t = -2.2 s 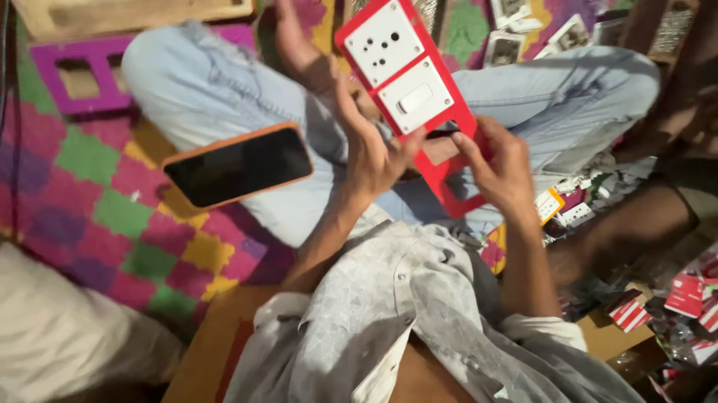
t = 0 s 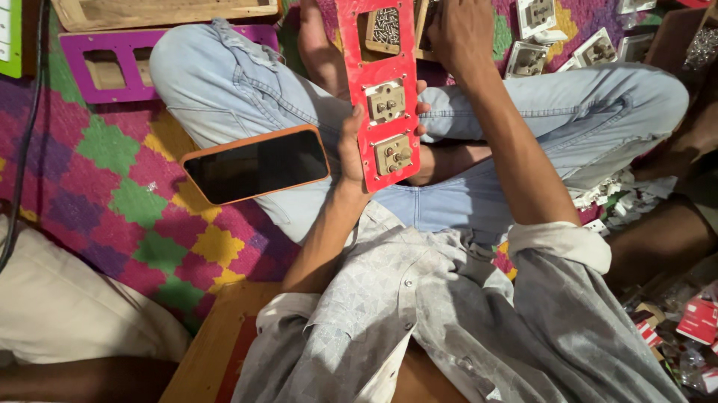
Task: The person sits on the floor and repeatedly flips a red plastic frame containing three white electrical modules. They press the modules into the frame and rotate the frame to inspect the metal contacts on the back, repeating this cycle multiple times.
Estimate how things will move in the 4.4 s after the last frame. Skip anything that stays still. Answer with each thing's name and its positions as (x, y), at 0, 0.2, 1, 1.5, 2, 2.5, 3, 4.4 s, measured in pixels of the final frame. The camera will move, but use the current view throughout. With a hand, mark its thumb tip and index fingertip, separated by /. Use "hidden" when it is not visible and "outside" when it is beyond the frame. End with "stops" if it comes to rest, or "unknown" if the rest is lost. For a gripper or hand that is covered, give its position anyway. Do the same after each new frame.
red plastic switchboard frame with white modules: (383, 73) (387, 74) (403, 72) (406, 71) (404, 73) (401, 71) (402, 72) (391, 64)
left hand: (354, 106)/(406, 78) (359, 102)/(409, 79) (369, 99)/(419, 93) (373, 98)/(423, 93) (369, 100)/(418, 94) (366, 98)/(420, 94) (365, 103)/(421, 96) (351, 98)/(418, 88)

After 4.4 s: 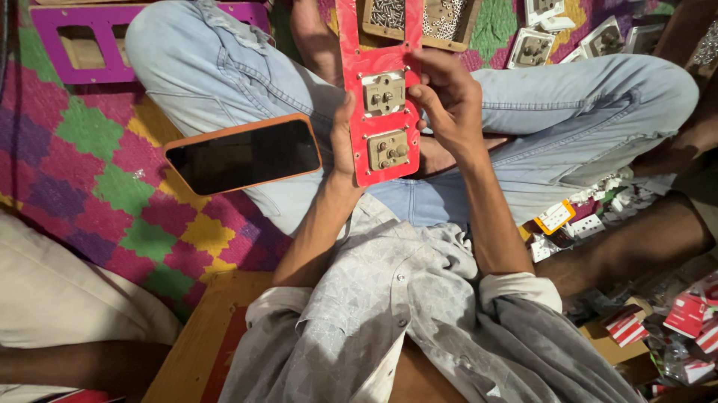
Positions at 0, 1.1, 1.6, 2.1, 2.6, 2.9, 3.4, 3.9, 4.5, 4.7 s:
red plastic switchboard frame with white modules: (381, 62) (387, 75) (373, 83) (373, 69) (374, 80) (378, 85) (388, 75) (442, 121) (420, 114) (377, 103)
left hand: (343, 91)/(406, 85) (407, 116)/(404, 92) (393, 113)/(392, 99) (401, 96)/(397, 85) (401, 104)/(396, 96) (403, 110)/(398, 103) (404, 116)/(384, 82) (472, 215)/(503, 149) (400, 138)/(431, 82) (346, 108)/(400, 67)
right hand: (414, 88)/(420, 62) (430, 110)/(427, 77) unknown

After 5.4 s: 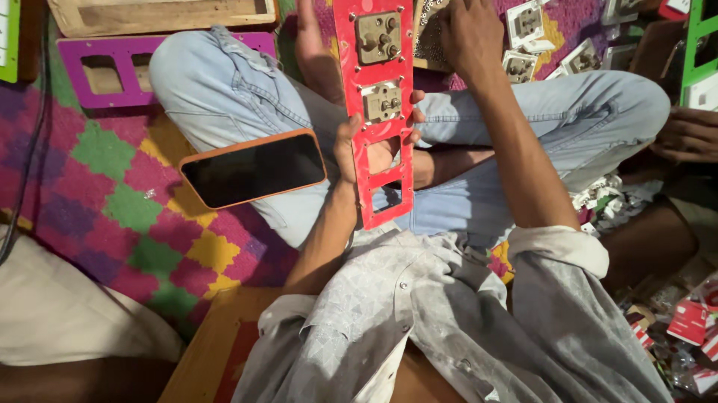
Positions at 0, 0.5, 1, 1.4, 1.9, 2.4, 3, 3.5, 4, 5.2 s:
left hand: (350, 116)/(401, 82) (351, 114)/(400, 81) (347, 113)/(393, 81) (359, 108)/(399, 98) (360, 111)/(397, 97) (360, 112)/(399, 100) (358, 113)/(401, 103) (350, 112)/(395, 98) stops
right hand: (438, 13)/(444, 6) (441, 20)/(440, 5) (441, 10)/(448, 3) (425, 84)/(431, 69) (421, 87)/(424, 80) (419, 94)/(425, 82) (411, 94)/(413, 82) (409, 108)/(408, 95) (410, 108)/(419, 91) (413, 107)/(419, 89)

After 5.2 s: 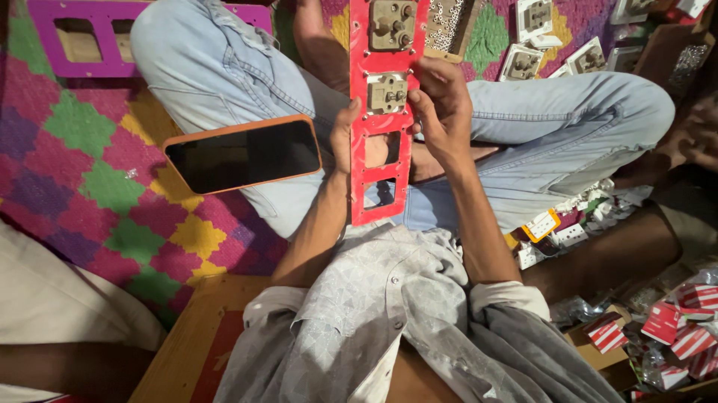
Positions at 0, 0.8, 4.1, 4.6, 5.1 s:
red plastic switchboard frame with white modules: (386, 110) (422, 101) (460, 121) (457, 120) (453, 116)
left hand: (351, 99)/(398, 84) (409, 140)/(387, 62) (429, 138)/(421, 115) (424, 133)/(416, 109) (420, 132)/(410, 106)
right hand: (415, 92)/(423, 73) (443, 108)/(443, 80) unknown

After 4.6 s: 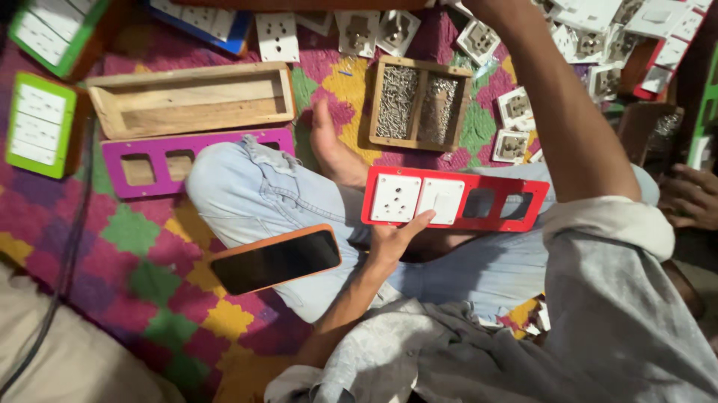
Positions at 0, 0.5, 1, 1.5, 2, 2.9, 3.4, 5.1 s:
red plastic switchboard frame with white modules: (458, 201) (454, 197) (452, 188) (448, 186) (448, 186) (424, 210) stops
white switch module: hidden hidden (505, 183) (478, 190) (475, 189) (448, 227) (447, 225) (444, 221)
left hand: (430, 215)/(420, 193) (426, 213)/(415, 190) (419, 205)/(407, 183) (419, 203)/(405, 188) (417, 202)/(403, 185) (434, 222)/(422, 193) (433, 221)/(420, 193) (429, 217)/(418, 193)

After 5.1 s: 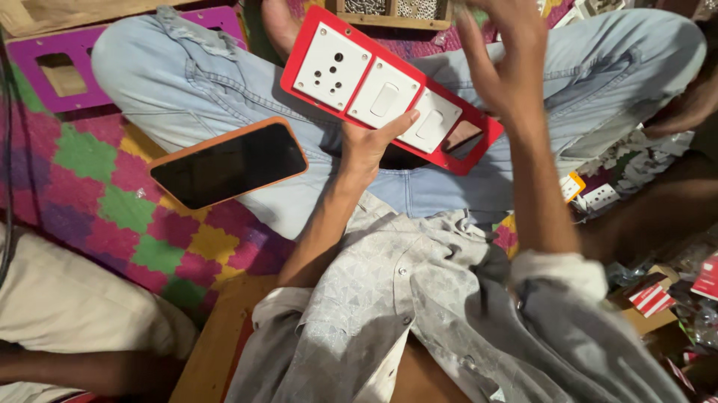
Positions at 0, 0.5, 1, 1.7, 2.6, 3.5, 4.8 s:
red plastic switchboard frame with white modules: (402, 106) (407, 106) (405, 105) (409, 110) (447, 99) (392, 68) (374, 64)
white switch module: (430, 122) (433, 124) (433, 121) (434, 128) (477, 114) (403, 28) (370, 29)
left hand: (413, 118)/(399, 91) (415, 119)/(401, 92) (418, 116)/(404, 90) (419, 121)/(408, 93) (446, 171)/(432, 164) (392, 114)/(389, 53) (349, 87)/(396, 76)

